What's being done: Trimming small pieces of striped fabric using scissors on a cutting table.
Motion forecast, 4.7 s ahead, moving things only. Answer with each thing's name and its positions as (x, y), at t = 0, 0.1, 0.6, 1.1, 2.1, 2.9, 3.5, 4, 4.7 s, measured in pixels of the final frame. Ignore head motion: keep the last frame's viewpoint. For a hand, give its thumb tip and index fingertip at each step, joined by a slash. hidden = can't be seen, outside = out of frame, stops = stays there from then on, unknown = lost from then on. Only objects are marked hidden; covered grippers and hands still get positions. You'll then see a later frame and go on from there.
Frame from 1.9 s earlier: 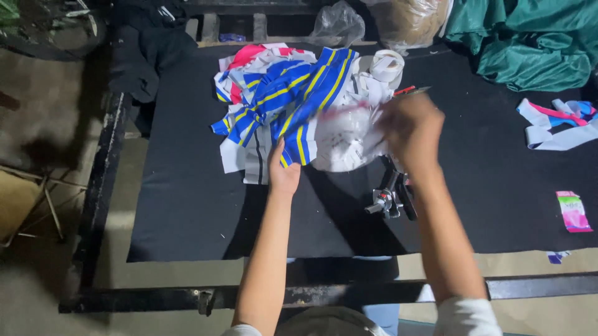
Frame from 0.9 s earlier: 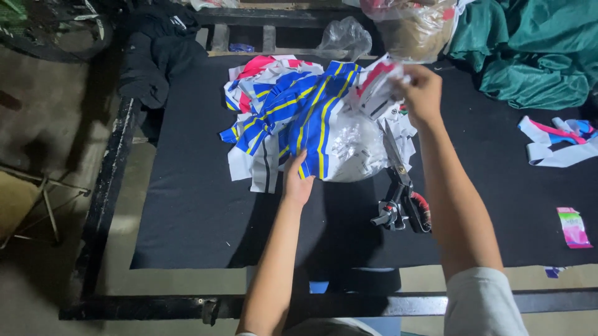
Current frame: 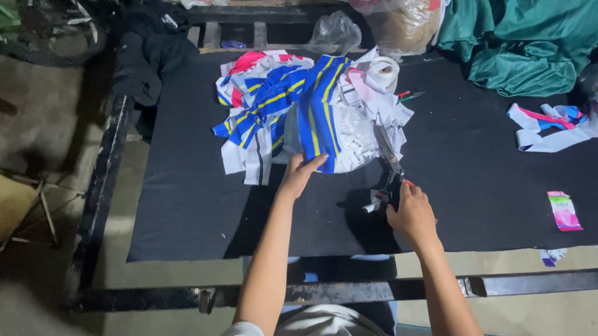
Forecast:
blue fabric strip with yellow stripes: (319, 110) (324, 119) (326, 125) (326, 124) (323, 109) (328, 115) stops
large tailor scissors with wrapped handles: (395, 168) (396, 169) (393, 192) (398, 206) (358, 242) (359, 235) (357, 229) (356, 226) (353, 221)
left hand: (335, 153)/(328, 157) (345, 164)/(337, 165) (341, 160)/(335, 160) (336, 161)/(331, 155) (330, 128)/(325, 111) (341, 146)/(337, 122) (343, 156)/(336, 127) (338, 154)/(338, 130) (341, 165)/(336, 137)
right hand: (393, 207)/(405, 184) (393, 208)/(407, 186) (403, 214)/(383, 212) (399, 224)/(387, 220) (368, 296)/(343, 266) (365, 284)/(339, 255) (366, 280)/(339, 251) (362, 276)/(338, 249) (359, 274)/(336, 234)

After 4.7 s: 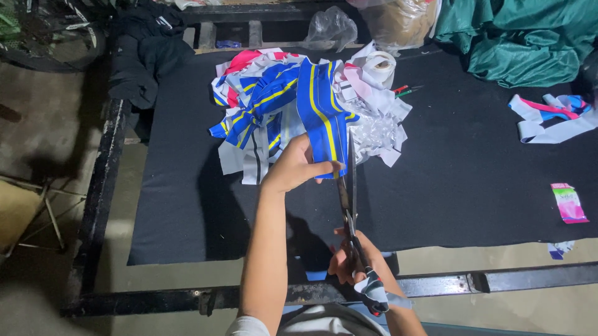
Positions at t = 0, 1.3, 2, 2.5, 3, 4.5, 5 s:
left hand: (336, 163)/(332, 136) (331, 173)/(332, 139) (329, 175)/(330, 138) (329, 175)/(330, 140) (330, 177)/(332, 140) (326, 170)/(325, 132) (326, 170)/(325, 132)
right hand: (357, 273)/(334, 233) (358, 274)/(332, 241) (353, 269)/(338, 257) (349, 268)/(338, 258) (350, 271)/(336, 250) (346, 271)/(339, 255) (345, 270)/(341, 257)

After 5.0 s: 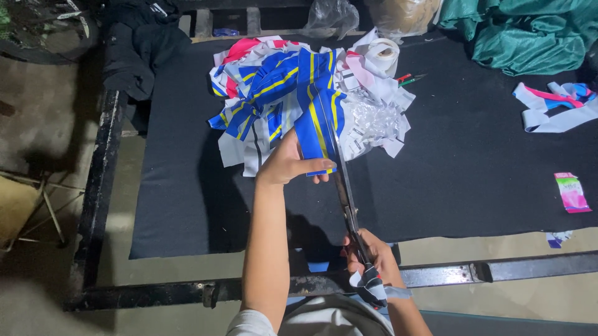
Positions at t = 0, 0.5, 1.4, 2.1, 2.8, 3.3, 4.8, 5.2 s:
blue fabric strip with yellow stripes: (320, 107) (318, 107) (317, 107) (314, 109) (318, 110) (332, 113) (352, 117) (348, 126)
large tailor scissors with wrapped handles: (349, 213) (349, 213) (349, 215) (377, 225) (397, 156) (403, 178) stops
left hand: (329, 161)/(328, 122) (328, 162)/(327, 123) (327, 164)/(327, 124) (323, 162)/(322, 121) (328, 162)/(327, 135) (337, 174)/(341, 139) (357, 139)/(345, 107) (356, 167)/(341, 95)
right hand: (349, 262)/(344, 249) (348, 263)/(345, 249) (345, 260)/(348, 254) (376, 273)/(378, 238) (396, 190)/(407, 174) (355, 147)/(367, 108) (389, 135)/(395, 99) (384, 150)/(389, 90)

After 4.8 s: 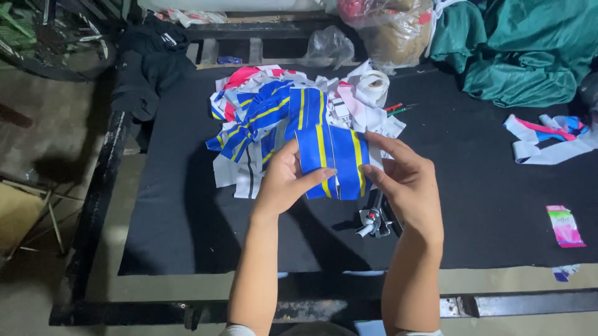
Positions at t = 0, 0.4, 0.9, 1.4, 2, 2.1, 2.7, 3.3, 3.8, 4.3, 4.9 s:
blue fabric strip with yellow stripes: (327, 149) (323, 157) (354, 187) (306, 195) (298, 125) (299, 123) (309, 130) (309, 129) (310, 142) (307, 139) (305, 130)
large tailor scissors with wrapped handles: (377, 203) (377, 203) (377, 203) (377, 203) (377, 203) (377, 203) (379, 179) (380, 174) (380, 178) (350, 180) (348, 180)
left hand: (332, 170)/(323, 138) (330, 197)/(319, 128) (316, 255)/(350, 196) (313, 214)/(327, 158) (289, 147)/(286, 122) (294, 138)/(287, 122) (292, 132)/(293, 141) (325, 139)/(313, 158) (305, 140)/(307, 152) (313, 137)/(312, 149) (316, 147)/(310, 155)
right hand: (360, 167)/(365, 134) (353, 182)/(360, 125) (421, 128)/(375, 108) (406, 131)/(394, 136) (344, 77)/(362, 63) (351, 112)/(358, 113) (378, 205)/(393, 203) (380, 215)/(393, 189) (383, 213)/(391, 202) (353, 185)/(351, 189) (345, 189)/(340, 189)

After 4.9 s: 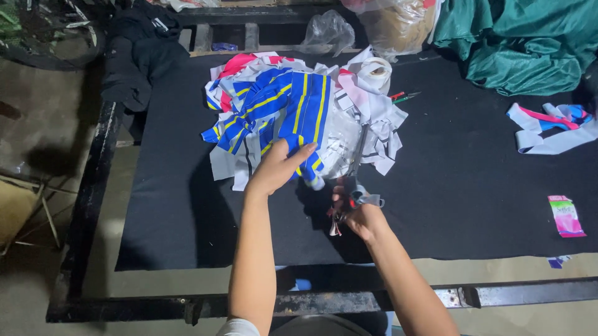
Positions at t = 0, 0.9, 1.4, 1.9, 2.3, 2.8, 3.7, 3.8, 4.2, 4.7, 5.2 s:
blue fabric strip with yellow stripes: (306, 124) (310, 133) (308, 138) (309, 134) (314, 126) (313, 127) stops
large tailor scissors with wrapped handles: (351, 177) (354, 180) (355, 179) (354, 179) (355, 180) (357, 177) (365, 250) (360, 253) (358, 252) stops
left hand: (317, 142)/(311, 150) (316, 161)/(308, 117) (310, 162)/(296, 173) (314, 158)/(298, 122) (321, 156)/(317, 113) (320, 154)/(310, 109) (320, 149)/(318, 126) (320, 148)/(318, 125) (316, 157)/(317, 130) (300, 141)/(300, 129) (301, 162)/(301, 145)
right hand: (345, 184)/(340, 184) (337, 190)/(338, 186) (336, 189)/(337, 185) (336, 191)/(338, 183) (338, 192)/(338, 187) (349, 193)/(343, 194) (365, 270)/(366, 275) (367, 286)/(356, 285) (360, 285)/(350, 286) (364, 289)/(348, 269) (357, 298)/(347, 267)

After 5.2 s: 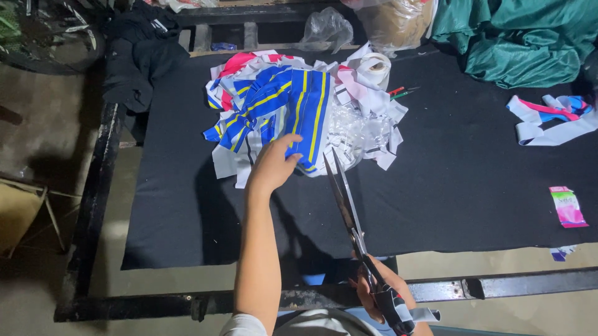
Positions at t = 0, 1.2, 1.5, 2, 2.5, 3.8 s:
large tailor scissors with wrapped handles: (358, 241) (344, 238) (342, 224) (339, 210) (339, 195) (334, 196)
left hand: (302, 156)/(302, 140) (310, 125)/(298, 97) (313, 125)/(297, 97) (316, 126)/(289, 93) (321, 132)/(293, 94) (312, 131)/(279, 93)
right hand: (361, 289)/(350, 259) (374, 292)/(331, 253) (351, 271)/(336, 238) (345, 262)/(329, 228) (336, 247)/(327, 214) (327, 239)/(325, 211)

